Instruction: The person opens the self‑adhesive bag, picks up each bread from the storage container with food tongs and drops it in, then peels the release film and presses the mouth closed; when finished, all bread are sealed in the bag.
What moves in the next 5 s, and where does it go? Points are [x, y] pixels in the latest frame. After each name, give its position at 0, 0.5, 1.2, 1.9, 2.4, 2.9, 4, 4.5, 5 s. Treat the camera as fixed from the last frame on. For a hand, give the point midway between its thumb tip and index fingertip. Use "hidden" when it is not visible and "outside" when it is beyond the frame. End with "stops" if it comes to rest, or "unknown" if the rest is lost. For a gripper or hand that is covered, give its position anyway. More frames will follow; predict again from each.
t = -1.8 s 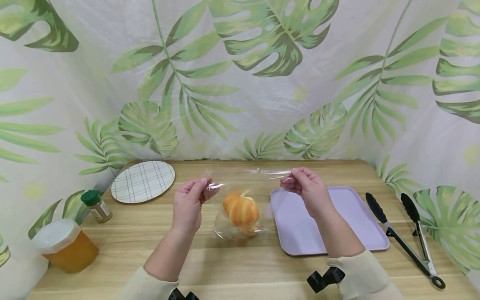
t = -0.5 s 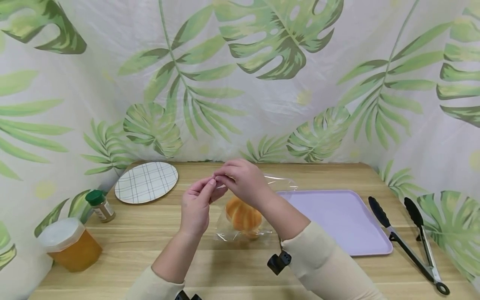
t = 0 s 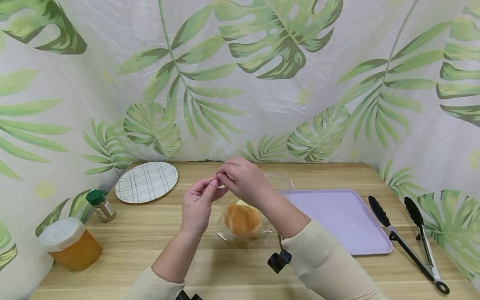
thin translucent release film strip: hidden hidden [239, 171] [267, 159] [298, 155] [317, 161] [358, 181] [369, 219] [374, 241]
left hand: [210, 179] [212, 179] [211, 179] [205, 175] stops
right hand: [210, 175] [213, 173] [235, 155] [283, 140] [321, 141] [352, 142] [378, 150] [389, 183] [370, 221]

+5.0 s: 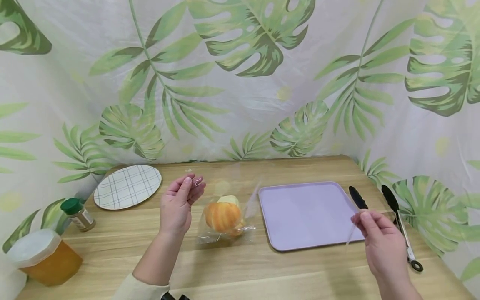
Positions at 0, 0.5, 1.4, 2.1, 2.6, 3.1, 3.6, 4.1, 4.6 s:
thin translucent release film strip: [352, 230] [309, 254] hidden hidden hidden hidden hidden [295, 266] [295, 266]
right hand: [348, 211] [303, 241] [281, 257] [281, 238] [267, 190] [250, 178] [253, 176] [257, 175] [256, 173]

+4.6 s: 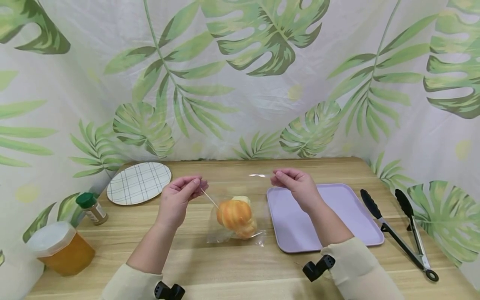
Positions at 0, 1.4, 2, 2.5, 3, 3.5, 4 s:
left hand: [193, 179] [197, 182] [198, 185] stops
right hand: [265, 173] [275, 176] [279, 179] stops

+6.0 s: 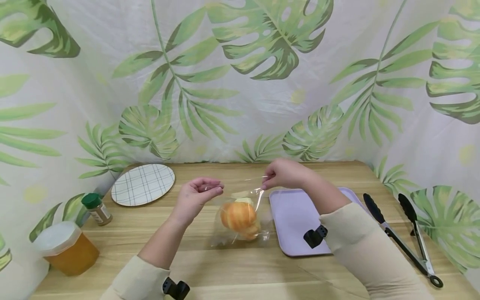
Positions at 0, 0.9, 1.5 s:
left hand: [214, 186] [203, 176] unknown
right hand: [255, 188] [259, 175] unknown

